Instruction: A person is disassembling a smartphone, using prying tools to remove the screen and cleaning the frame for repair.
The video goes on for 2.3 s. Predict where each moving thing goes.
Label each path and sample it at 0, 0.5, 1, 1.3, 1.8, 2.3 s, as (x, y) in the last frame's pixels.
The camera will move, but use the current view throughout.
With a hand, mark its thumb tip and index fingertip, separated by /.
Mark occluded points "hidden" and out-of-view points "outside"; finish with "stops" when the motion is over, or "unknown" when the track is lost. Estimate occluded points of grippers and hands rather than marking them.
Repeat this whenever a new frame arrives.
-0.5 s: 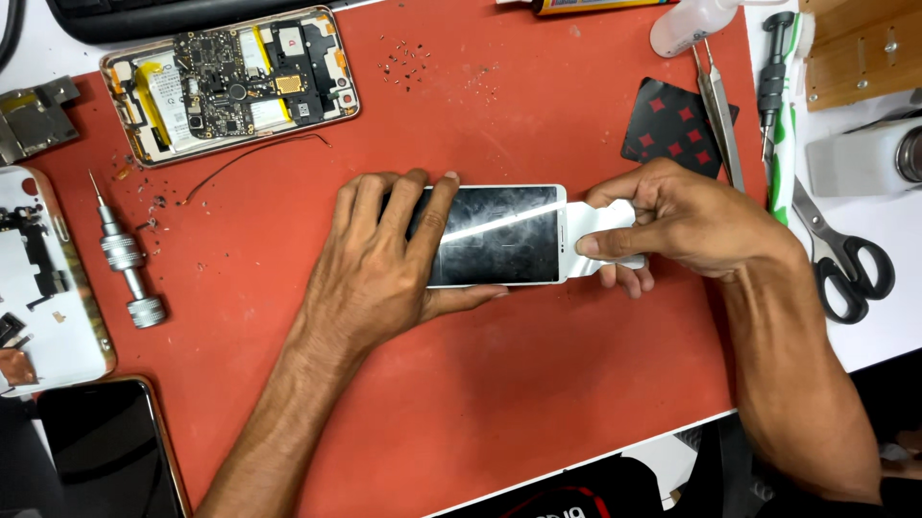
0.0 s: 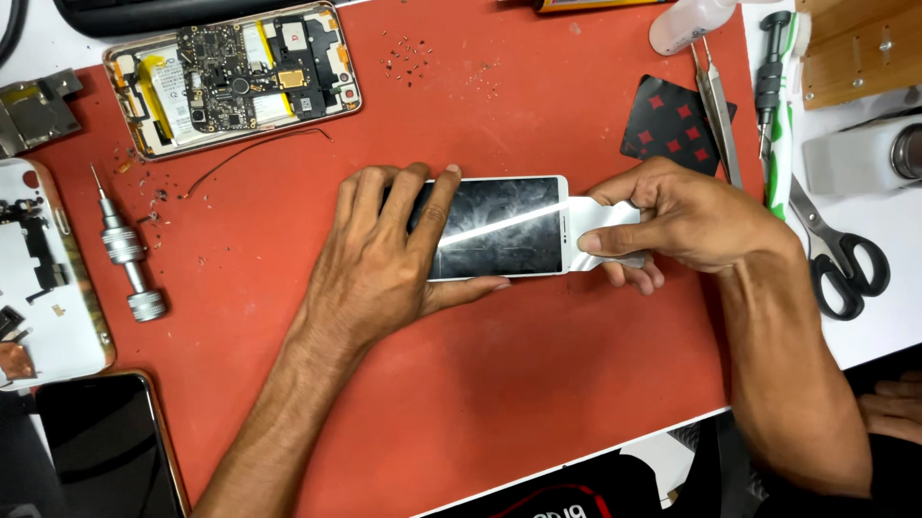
white smartphone with dark screen: (481, 227) (477, 225) (470, 214) (471, 218) (470, 216) (464, 207)
thin metal prying tool: (601, 227) (597, 226) (586, 213) (592, 218) (592, 217) (582, 208)
left hand: (511, 280)/(454, 174) (512, 273)/(450, 171) (506, 256)/(433, 160) (504, 265)/(443, 164) (507, 268)/(438, 163) (505, 252)/(431, 154)
right hand: (582, 250)/(595, 267) (572, 246)/(585, 267) (561, 229)/(576, 261) (563, 240)/(595, 268) (567, 237)/(609, 269) (564, 228)/(585, 262)

